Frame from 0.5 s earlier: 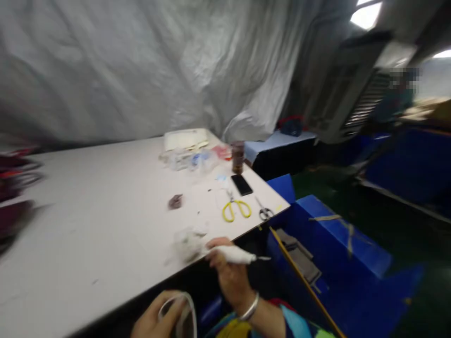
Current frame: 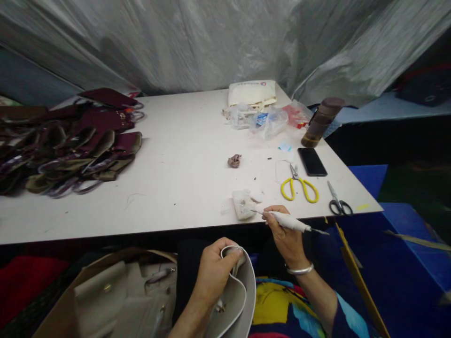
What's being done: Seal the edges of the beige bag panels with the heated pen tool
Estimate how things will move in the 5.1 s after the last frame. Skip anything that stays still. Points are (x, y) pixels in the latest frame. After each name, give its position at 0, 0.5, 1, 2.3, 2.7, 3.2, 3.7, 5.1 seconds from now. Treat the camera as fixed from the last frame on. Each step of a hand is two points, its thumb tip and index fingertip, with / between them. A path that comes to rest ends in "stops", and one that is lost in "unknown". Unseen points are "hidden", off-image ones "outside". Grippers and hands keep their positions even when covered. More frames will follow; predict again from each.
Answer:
beige leather bag: (233, 296) (231, 289) (228, 294) (233, 298) (227, 295) (220, 302) (223, 310) (223, 320)
white heated pen tool: (289, 222) (282, 217) (284, 218) (280, 231) (285, 216) (278, 217) (268, 223) (290, 269)
left hand: (241, 249)/(239, 255) (240, 245)/(238, 250) (240, 246)/(238, 249) (243, 251)/(240, 254) (236, 248)/(231, 249) (232, 247)/(227, 247) (237, 253)/(233, 253) (239, 253)/(233, 254)
right hand: (266, 213)/(265, 214) (260, 209)/(260, 212) (262, 210)/(262, 212) (259, 227)/(257, 238) (264, 207)/(263, 212) (257, 210)/(258, 213) (245, 229)/(248, 238) (255, 261)/(247, 254)

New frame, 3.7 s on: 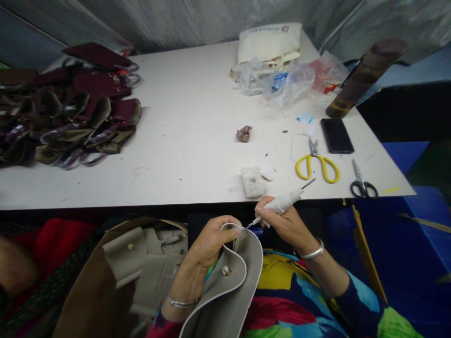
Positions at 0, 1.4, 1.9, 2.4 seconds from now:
beige leather bag: (231, 282) (231, 289) (229, 311) (223, 329)
white heated pen tool: (282, 204) (305, 254) (273, 262) (269, 269)
left hand: (246, 231)/(240, 230) (247, 231)/(241, 231) (242, 240)/(236, 237) (241, 254)/(235, 245)
right hand: (255, 209)/(257, 217) (266, 243)/(257, 234) (246, 252)/(249, 242) (245, 261)/(248, 250)

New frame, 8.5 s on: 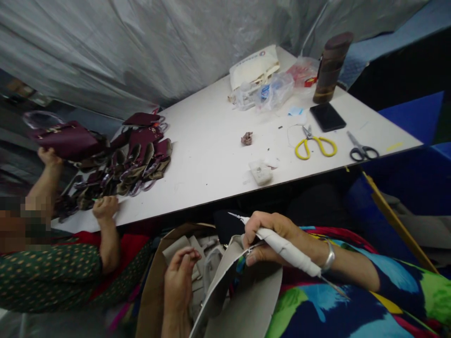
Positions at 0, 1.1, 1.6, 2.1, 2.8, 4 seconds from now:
beige leather bag: (241, 291) (245, 243) (256, 231) stops
white heated pen tool: (288, 251) (283, 205) (299, 170) (291, 172) (284, 176) (298, 168)
right hand: (245, 263)/(250, 245) (260, 199)/(258, 193) (276, 168)/(280, 170) (270, 171)/(271, 172) (266, 181)/(268, 187) (276, 166)/(276, 172)

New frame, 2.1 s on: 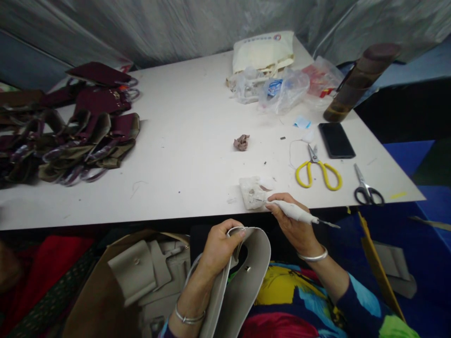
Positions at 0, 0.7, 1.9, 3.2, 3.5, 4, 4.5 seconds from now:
beige leather bag: (238, 282) (238, 289) (238, 289) (231, 295) (230, 296) (228, 301) (229, 313)
white heated pen tool: (296, 212) (286, 217) (308, 213) (277, 216) (275, 216) (272, 257) (261, 262)
left hand: (247, 232)/(244, 233) (253, 237)/(249, 238) (247, 235)/(242, 233) (238, 233)/(234, 231) (239, 233)/(234, 231) (234, 232)/(228, 230) (229, 239)/(226, 239)
right hand: (268, 204)/(269, 203) (261, 218)/(261, 224) (278, 203)/(276, 206) (252, 220)/(251, 225) (248, 219)/(249, 224) (240, 249)/(240, 244) (237, 249)/(235, 238)

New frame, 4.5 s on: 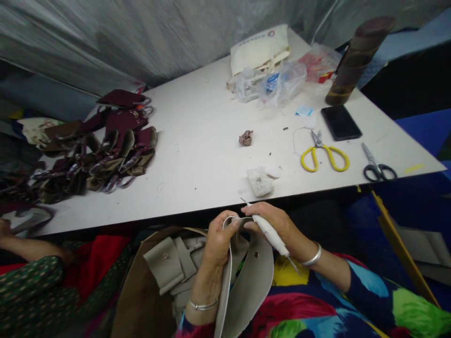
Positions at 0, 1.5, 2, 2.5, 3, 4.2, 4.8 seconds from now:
beige leather bag: (245, 277) (216, 286) (221, 270) (211, 321) outside outside (243, 317)
white heated pen tool: (270, 235) (254, 251) (269, 231) (256, 260) (229, 317) (259, 278) (255, 259)
left hand: (241, 220)/(238, 222) (208, 315)/(213, 301) (212, 316)/(217, 315) unknown
right hand: (248, 226)/(245, 217) (241, 242)/(238, 246) (252, 228)/(253, 228) unknown

